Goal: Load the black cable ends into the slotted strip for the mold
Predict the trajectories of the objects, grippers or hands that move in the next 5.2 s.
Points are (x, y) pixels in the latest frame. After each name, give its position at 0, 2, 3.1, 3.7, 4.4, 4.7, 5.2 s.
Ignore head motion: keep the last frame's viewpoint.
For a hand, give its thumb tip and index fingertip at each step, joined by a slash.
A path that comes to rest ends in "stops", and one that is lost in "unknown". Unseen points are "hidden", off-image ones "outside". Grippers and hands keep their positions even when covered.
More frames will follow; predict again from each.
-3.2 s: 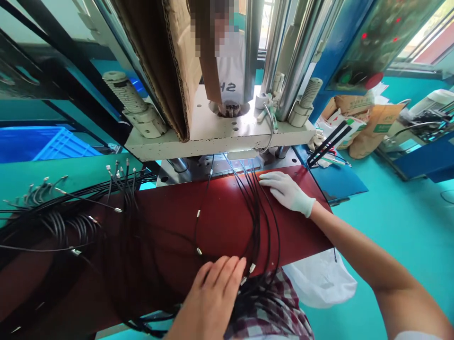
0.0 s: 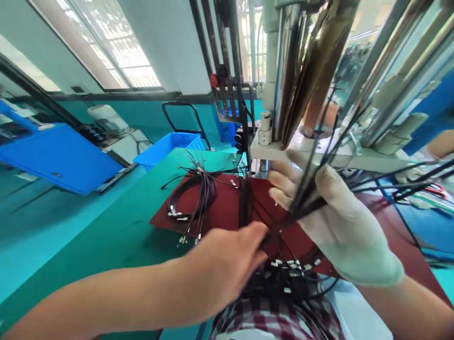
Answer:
slotted metal strip: hidden (283, 197) (298, 206) stops
bunch of black cables with metal ends: (287, 221) (323, 263) (312, 257) (297, 257) (299, 258) (305, 258) (299, 257)
left hand: (264, 260)/(267, 250) (281, 200)/(278, 202) (303, 200)/(302, 208) (308, 195)/(301, 205) (304, 199)/(297, 207) (308, 200)/(299, 206) (308, 201)/(301, 209)
right hand: (315, 165)/(292, 161) (329, 216)/(316, 217) (314, 217)/(308, 229) (293, 222)/(295, 233) (311, 230)/(316, 232) (318, 224)/(310, 224) (302, 226)/(307, 234)

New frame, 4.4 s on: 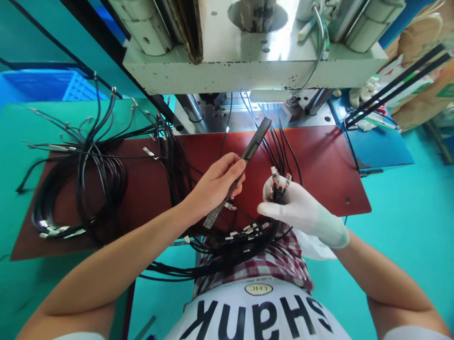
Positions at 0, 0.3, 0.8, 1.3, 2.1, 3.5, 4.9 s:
slotted metal strip: (238, 172) (240, 174) (242, 175) (245, 175) (243, 176) (244, 176) (247, 182)
left hand: (247, 163)/(239, 175) (253, 163)/(243, 173) (253, 165)/(247, 177) (254, 167)/(248, 177) (252, 167)/(245, 176) (253, 172)/(246, 179) (254, 174)/(251, 185)
right hand: (259, 206)/(268, 203) (268, 197)/(259, 194) (248, 205)/(256, 211) (244, 202)/(253, 210) (271, 194)/(276, 191) (257, 208)/(260, 192) (254, 195)/(257, 203)

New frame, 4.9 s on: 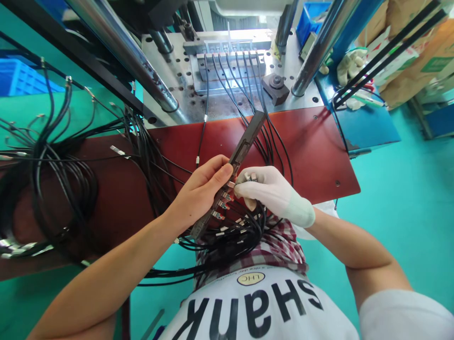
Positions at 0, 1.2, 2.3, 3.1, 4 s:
right hand: (237, 188)/(242, 197) (243, 182)/(246, 195) (254, 181)/(249, 176) (244, 168)/(247, 180) (301, 210)/(302, 208)

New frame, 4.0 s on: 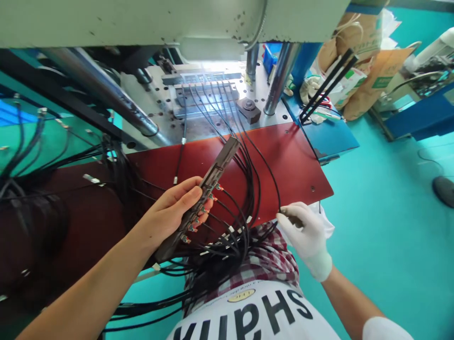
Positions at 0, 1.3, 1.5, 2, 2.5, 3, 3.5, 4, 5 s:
slotted metal strip: (200, 198) (197, 197) (198, 199) (199, 203) (195, 206) (201, 204) (202, 205) (209, 210) (281, 175)
bunch of black cables with metal ends: (216, 266) (204, 270) (204, 271) (200, 271) (196, 272) (205, 268) (204, 268) (211, 273) (245, 241)
bunch of black cables with white labels: (250, 181) (250, 181) (250, 181) (250, 181) (250, 181) (250, 181) (250, 181) (250, 181) (236, 188)
left hand: (204, 187)/(209, 192) (208, 191)/(207, 197) (209, 192)/(209, 200) (212, 190)/(208, 198) (212, 190)/(207, 200) (216, 190)/(212, 200) (218, 194)/(213, 200) (238, 193)/(227, 200) (216, 172)/(238, 165)
right hand: (279, 218)/(280, 215) (226, 181)/(231, 192) (224, 183)/(231, 194) (213, 215)/(213, 207) (208, 219)/(212, 221) (231, 189)/(230, 188) (225, 200)/(227, 199) (257, 172)/(249, 174) (311, 177)/(309, 176)

